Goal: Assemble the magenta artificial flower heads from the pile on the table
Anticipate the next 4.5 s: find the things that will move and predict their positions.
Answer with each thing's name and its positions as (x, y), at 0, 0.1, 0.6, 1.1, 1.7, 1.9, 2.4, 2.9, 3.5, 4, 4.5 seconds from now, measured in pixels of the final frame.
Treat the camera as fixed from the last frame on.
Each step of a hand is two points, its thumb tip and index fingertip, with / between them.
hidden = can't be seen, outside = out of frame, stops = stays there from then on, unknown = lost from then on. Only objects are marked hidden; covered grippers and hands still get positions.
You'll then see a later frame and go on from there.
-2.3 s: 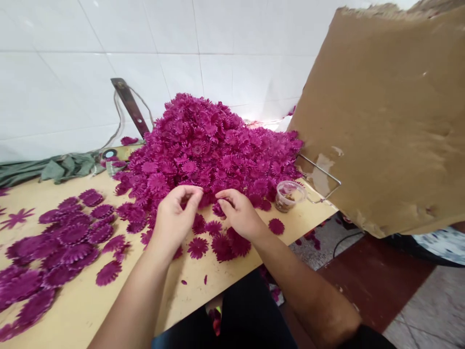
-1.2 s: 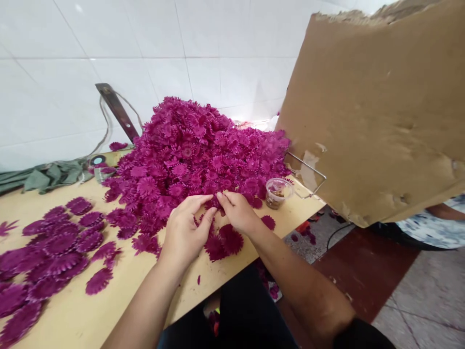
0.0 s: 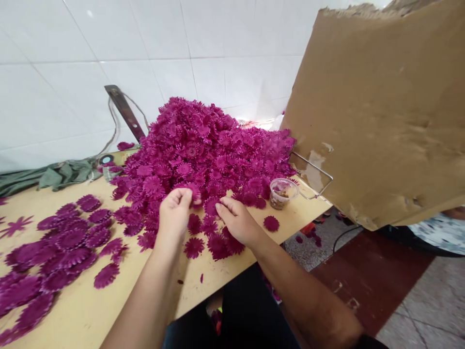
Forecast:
stack of magenta fabric flower layers: (212, 207) (215, 207) (216, 211) (206, 204) (206, 211) (211, 209) (197, 208) (197, 209) (196, 208) (198, 207) (203, 202)
left hand: (192, 192)/(193, 196) (187, 192)/(186, 188) (210, 201)/(206, 203) (206, 198)/(202, 210) (208, 202)/(203, 219) (211, 207)/(205, 224) (198, 212)/(191, 226) (194, 214)/(195, 217) (195, 213)/(194, 217) (196, 210)/(198, 229) (209, 204)/(209, 200)
right hand: (215, 204)/(224, 216) (217, 204)/(224, 214) (220, 202)/(224, 209) (203, 211)/(201, 197) (202, 215)/(214, 212) (209, 207)/(216, 212) (233, 170)/(233, 176) (211, 187)/(211, 186) (212, 188)/(216, 193) (200, 206)/(201, 208) (206, 192)/(215, 206)

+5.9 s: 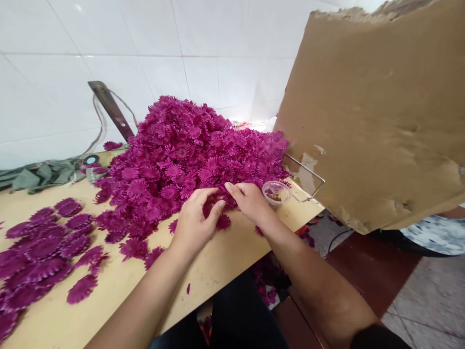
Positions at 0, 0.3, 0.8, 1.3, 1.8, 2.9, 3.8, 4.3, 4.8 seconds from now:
stack of magenta fabric flower layers: (219, 197) (216, 200) (224, 220) (216, 208) (218, 205) (212, 204) (218, 218) (218, 202) (214, 202)
magenta fabric flower head: (218, 196) (216, 199) (170, 174) hidden hidden hidden hidden hidden hidden
left hand: (223, 200)/(221, 189) (229, 203)/(227, 192) (175, 170)/(171, 175) (225, 210)/(225, 201) (225, 206)/(227, 197) (211, 204)/(215, 199) (165, 180)/(167, 182) (229, 207)/(222, 209) (218, 199)/(214, 206)
right hand: (224, 184)/(236, 201) (215, 184)/(227, 207) (214, 218)/(217, 220) (220, 201)/(227, 211) (219, 195)/(220, 208) (213, 205)/(215, 209) (214, 212)/(219, 216) (221, 198)/(221, 204) (218, 194)/(220, 194)

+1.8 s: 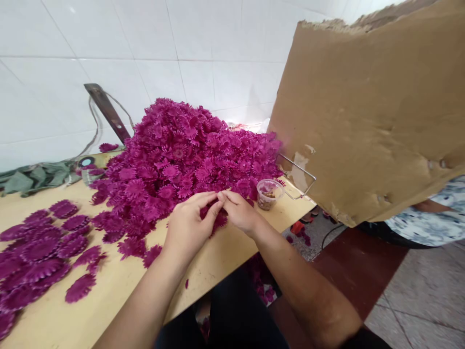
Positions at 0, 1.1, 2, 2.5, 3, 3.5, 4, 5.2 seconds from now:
stack of magenta fabric flower layers: (214, 203) (208, 202) (214, 214) (214, 200) (210, 200) (215, 199) (196, 210) (201, 214)
left hand: (221, 203)/(223, 195) (208, 202)/(211, 196) (163, 179)/(164, 182) (225, 204)/(218, 207) (214, 196)/(211, 204) (219, 204)/(211, 207) (200, 215)/(196, 213) (205, 215)/(198, 224)
right hand: (215, 193)/(217, 205) (209, 203)/(212, 206) (211, 208)/(215, 212) (217, 196)/(218, 202) (214, 192)/(216, 192) (217, 186)/(218, 192) (233, 164)/(233, 157) (272, 195)/(268, 187)

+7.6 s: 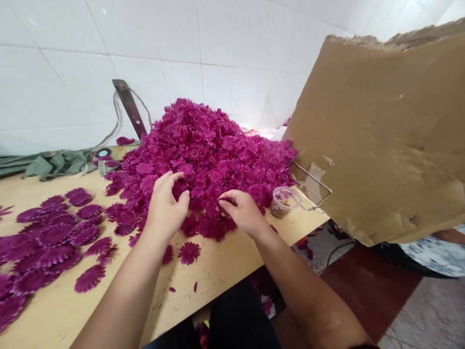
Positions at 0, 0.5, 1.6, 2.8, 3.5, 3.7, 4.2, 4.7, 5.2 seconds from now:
stack of magenta fabric flower layers: (224, 205) (218, 200) (220, 205) (225, 198) (236, 203) (233, 205) (225, 199) stops
left hand: (189, 190)/(188, 178) (219, 200)/(222, 195) (212, 199)/(211, 202) (229, 201)/(231, 196) (189, 185)/(190, 174) (209, 194)/(212, 190) (231, 202)/(229, 195) (230, 202)/(229, 198) (230, 199)/(226, 201)
right hand: (217, 203)/(217, 203) (218, 189)/(216, 203) (212, 211)/(214, 212) (227, 188)/(231, 205) (228, 205)/(226, 204) (227, 200)/(235, 211) (227, 194)/(229, 206) (224, 199)/(232, 209) (225, 191)/(235, 208)

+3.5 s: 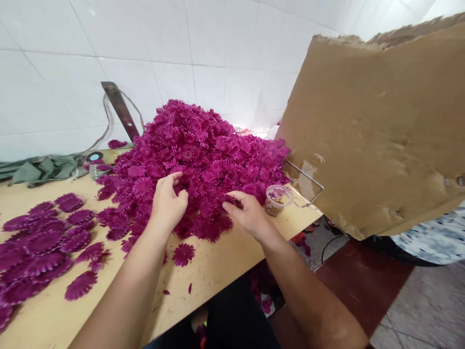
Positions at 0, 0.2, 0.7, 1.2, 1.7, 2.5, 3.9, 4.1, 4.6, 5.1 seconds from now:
stack of magenta fabric flower layers: (229, 203) (227, 205) (217, 199) (221, 200) (220, 199) (224, 196) (222, 200) (219, 200) (218, 203) (210, 199)
left hand: (182, 187)/(183, 176) (202, 195)/(205, 191) (223, 203)/(222, 195) (222, 202)/(222, 198) (223, 199)/(219, 202) (200, 191)/(205, 185) (218, 197)/(218, 193) (220, 201)/(218, 193) (219, 199)/(213, 203) (217, 197)/(210, 200)
right hand: (221, 205)/(219, 204) (220, 200)/(228, 211) (220, 194)/(222, 207) (217, 199)/(225, 209) (218, 192)/(229, 208) (221, 197)/(227, 204) (221, 200)/(222, 201) (221, 199)/(229, 208) (215, 198)/(230, 211) (210, 199)/(218, 211)

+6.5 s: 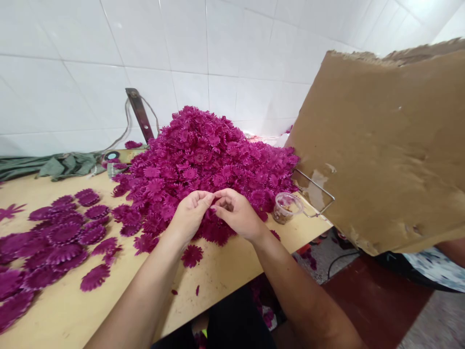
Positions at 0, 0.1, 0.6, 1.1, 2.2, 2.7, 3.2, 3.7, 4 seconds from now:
stack of magenta fabric flower layers: (214, 201) (213, 201) (208, 200) (200, 205) hidden hidden hidden hidden hidden
left hand: (221, 193)/(214, 199) (220, 192)/(213, 197) (213, 205)/(206, 196) (206, 212)/(201, 198) (189, 211)/(172, 229) (197, 216)/(186, 230) (192, 219)/(187, 228) (187, 209)/(189, 226) (178, 211)/(175, 227)
right hand: (208, 208)/(213, 200) (208, 206)/(214, 202) (214, 196)/(214, 206) (210, 198)/(212, 200) (195, 194)/(196, 194) (191, 203)/(199, 211) (215, 183)/(219, 176) (177, 231)/(193, 233) (208, 198)/(212, 208)

